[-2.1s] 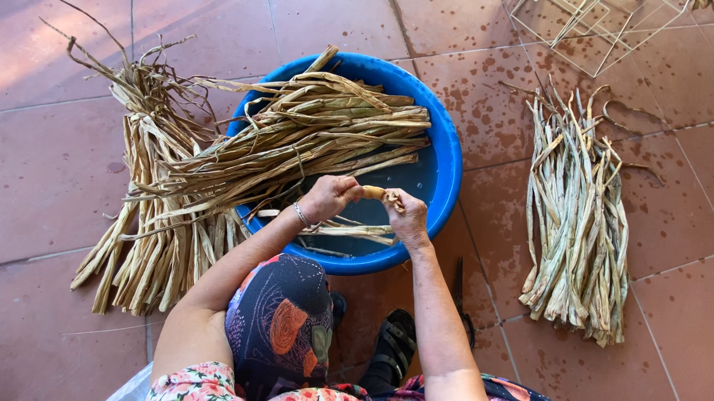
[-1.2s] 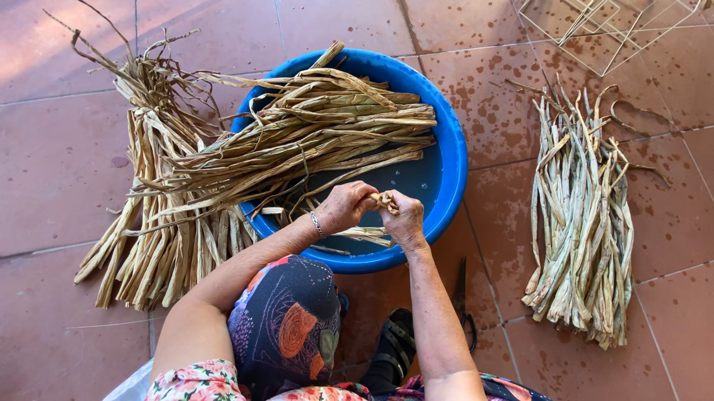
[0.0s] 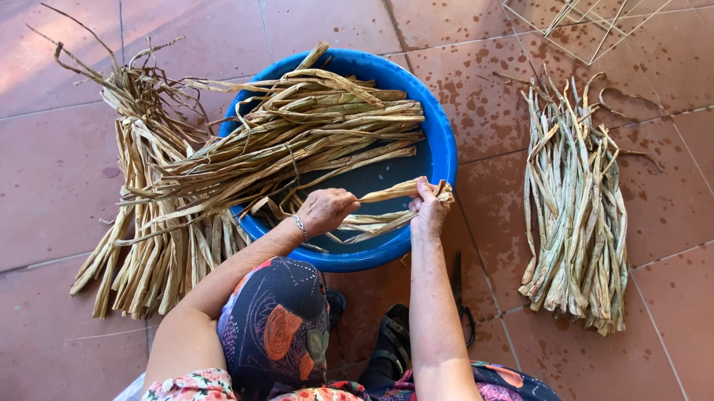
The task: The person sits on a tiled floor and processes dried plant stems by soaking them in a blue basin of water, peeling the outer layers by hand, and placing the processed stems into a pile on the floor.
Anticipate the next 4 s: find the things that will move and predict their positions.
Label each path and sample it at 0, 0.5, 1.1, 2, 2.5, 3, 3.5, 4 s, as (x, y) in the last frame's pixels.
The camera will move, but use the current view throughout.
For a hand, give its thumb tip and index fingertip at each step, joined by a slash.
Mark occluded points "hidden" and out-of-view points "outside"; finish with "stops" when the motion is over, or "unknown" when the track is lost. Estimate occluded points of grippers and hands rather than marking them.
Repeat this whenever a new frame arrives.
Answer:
small bunch of wet plant stems: (385, 221) (371, 227) (370, 225) (364, 221) (390, 207) (399, 196) (372, 213) (376, 192)
left hand: (358, 206)/(353, 205) (374, 180)/(376, 179) (380, 199)/(380, 213) (376, 202)/(374, 210) (377, 211)/(374, 224) (348, 205)/(333, 216) (350, 227)/(354, 201) (345, 206)/(347, 198)
right hand: (424, 177)/(423, 183) (381, 187)/(381, 173) (397, 174)/(398, 182) (406, 165)/(397, 174) (445, 159)/(437, 169) (497, 161)/(481, 168) (389, 178)/(393, 168) (424, 152)/(419, 152)

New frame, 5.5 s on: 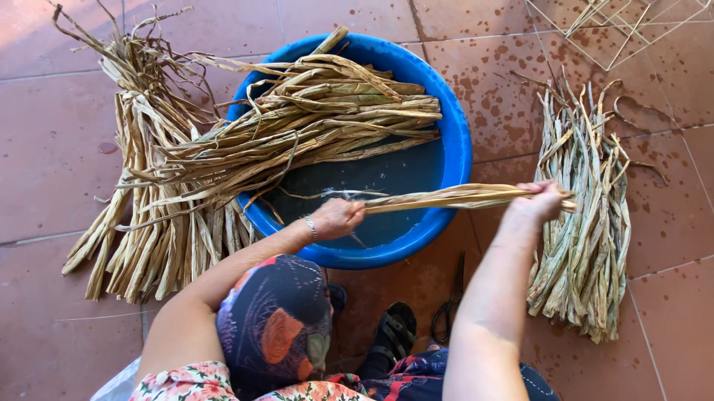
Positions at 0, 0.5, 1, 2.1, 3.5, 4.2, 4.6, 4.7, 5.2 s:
small bunch of wet plant stems: (446, 197) (387, 204) (372, 233) (376, 235) (466, 193) (359, 221) (369, 232) (369, 233) (375, 228)
left hand: (366, 212)/(359, 215) (320, 210)/(321, 206) (362, 193)/(364, 187) (398, 191)/(395, 198) (341, 215)/(335, 222) (319, 242)/(323, 230) (366, 167)/(370, 152) (372, 144)/(378, 132) (362, 203)/(369, 192)
right hand: (557, 179)/(552, 184) (431, 167)/(440, 164) (411, 188)/(412, 191) (407, 182)/(401, 177) (560, 178)/(562, 178) (361, 203)/(366, 201) (402, 184)/(401, 198) (402, 186)/(402, 199) (410, 181)/(409, 178)

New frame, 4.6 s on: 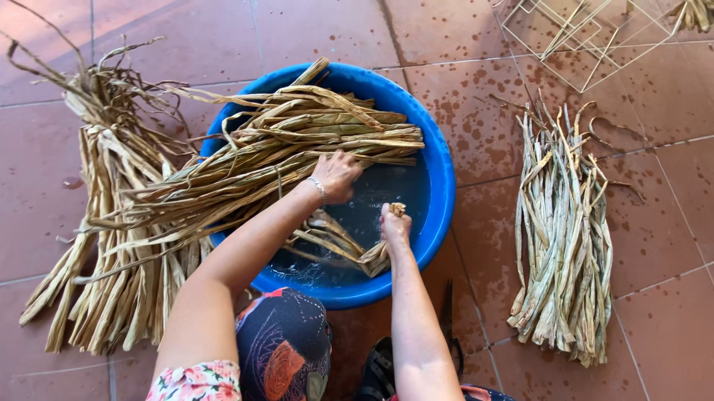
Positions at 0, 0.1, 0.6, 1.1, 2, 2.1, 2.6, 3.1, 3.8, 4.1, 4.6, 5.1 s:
small bunch of wet plant stems: (355, 254) (355, 255) (361, 250) (353, 254) (408, 220) (424, 216) (389, 212) (368, 235) (435, 202) (463, 209) (470, 226) (486, 218)
left hand: (347, 189)/(351, 174) (351, 166)/(357, 154) (346, 226)/(352, 214) (374, 212)/(373, 217) (355, 245)/(348, 246) (342, 243)/(336, 243) (328, 232)/(344, 204) (304, 235)/(304, 228) (422, 239)/(428, 159) (438, 237)/(446, 224) (348, 225)/(352, 218) (284, 233)/(284, 229)
right hand: (385, 203)/(385, 217) (386, 204)/(386, 218) (393, 200)/(392, 196) (384, 206)/(378, 201) (490, 195)/(485, 197) (516, 201)/(514, 202) (421, 182)/(428, 184) (380, 195)/(381, 193) (478, 146)/(467, 147) (585, 169)/(559, 173) (641, 212)/(617, 209) (649, 218)/(627, 213)

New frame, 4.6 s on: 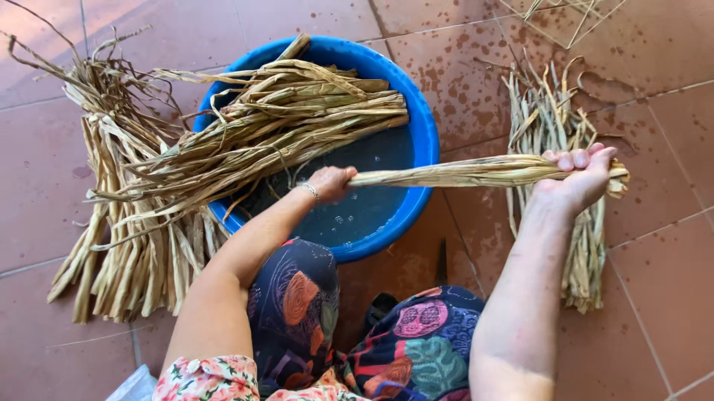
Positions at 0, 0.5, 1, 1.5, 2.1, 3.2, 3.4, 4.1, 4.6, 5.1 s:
small bunch of wet plant stems: (469, 173) (484, 167) (448, 164) (451, 170) (428, 155) (556, 185) (554, 187) hidden hidden hidden
large bundle of tan plant stems: (277, 128) (277, 128) (277, 128) (277, 128) (277, 128) (277, 128) (277, 128) (287, 112) (282, 123) (270, 118)
left hand: (353, 183)/(356, 177) (292, 200)/(292, 197) (380, 210)/(393, 155) (330, 196)/(330, 197) (340, 221)/(343, 205) (389, 191)/(406, 177) (368, 191)/(377, 178) (323, 148)/(325, 97) (305, 181)/(289, 117) (303, 131)/(275, 72)
right hand: (631, 143)/(608, 142) (639, 148)/(618, 146) (530, 117)/(521, 115) (551, 131)/(538, 140) (506, 105)/(498, 116) (592, 252)/(575, 246) (583, 250)/(570, 250) (597, 269)/(613, 272) (482, 159)/(484, 153) (353, 176)/(354, 173)

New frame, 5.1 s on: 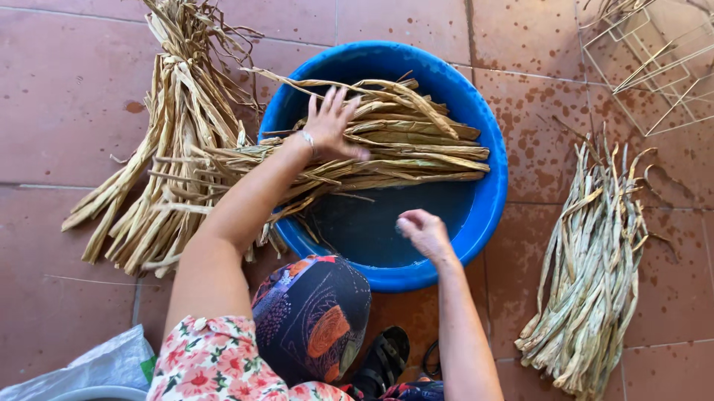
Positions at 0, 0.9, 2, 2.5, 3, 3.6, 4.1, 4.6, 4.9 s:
large bundle of tan plant stems: (340, 145) (358, 191) (346, 179) (350, 163) (335, 178) stops
single tan plant stem: hidden hidden hidden (382, 210) (375, 215) (418, 204) (414, 196) (404, 216) (397, 213)
left hand: (363, 162)/(354, 95) (355, 206)/(347, 173) (362, 222)/(391, 180) (355, 211)/(382, 170) (444, 212)/(445, 191) (487, 202)/(491, 201) (493, 208)/(483, 216) (486, 224)/(472, 233) (472, 217)/(471, 223)
right hand: (399, 221)/(399, 217) (369, 193)/(342, 199) (429, 217)/(428, 210) (416, 230)/(414, 232) (462, 200)/(460, 192) (500, 194)/(482, 194) (505, 186)/(498, 190) (523, 189)/(513, 201) (536, 192)/(522, 190)

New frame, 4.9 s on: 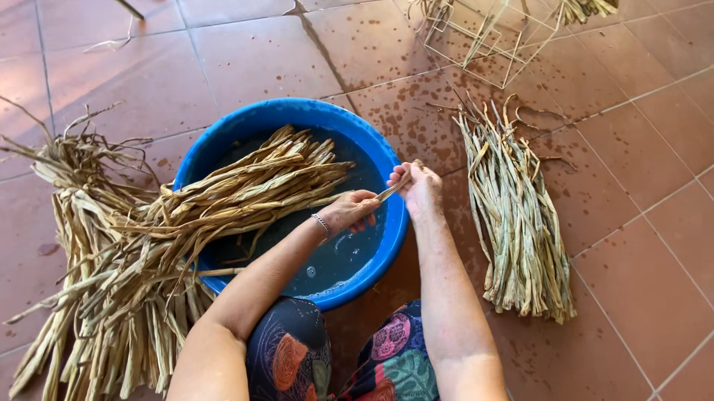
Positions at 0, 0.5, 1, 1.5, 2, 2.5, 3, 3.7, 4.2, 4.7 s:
single tan plant stem: (318, 225) (302, 214) (304, 190) (318, 199) (320, 207) (324, 194) (326, 232) (333, 203) (346, 199) (352, 186)
left hand: (377, 202)/(382, 207) (363, 210)/(370, 186) (351, 188)/(357, 179) (359, 200)/(357, 186) (359, 197)/(357, 201) (359, 195)/(356, 189) (370, 205)/(370, 188) (372, 198)/(371, 196) (359, 209)/(363, 193) (338, 188)/(347, 179)
right hand: (419, 162)/(409, 165) (393, 205)/(390, 201) (394, 203)/(392, 199) (393, 199)/(392, 194) (394, 196)/(394, 197) (389, 199)/(390, 198) (388, 195)/(387, 193) (378, 201)/(376, 197) (392, 214)/(390, 181) (393, 208)/(391, 204)

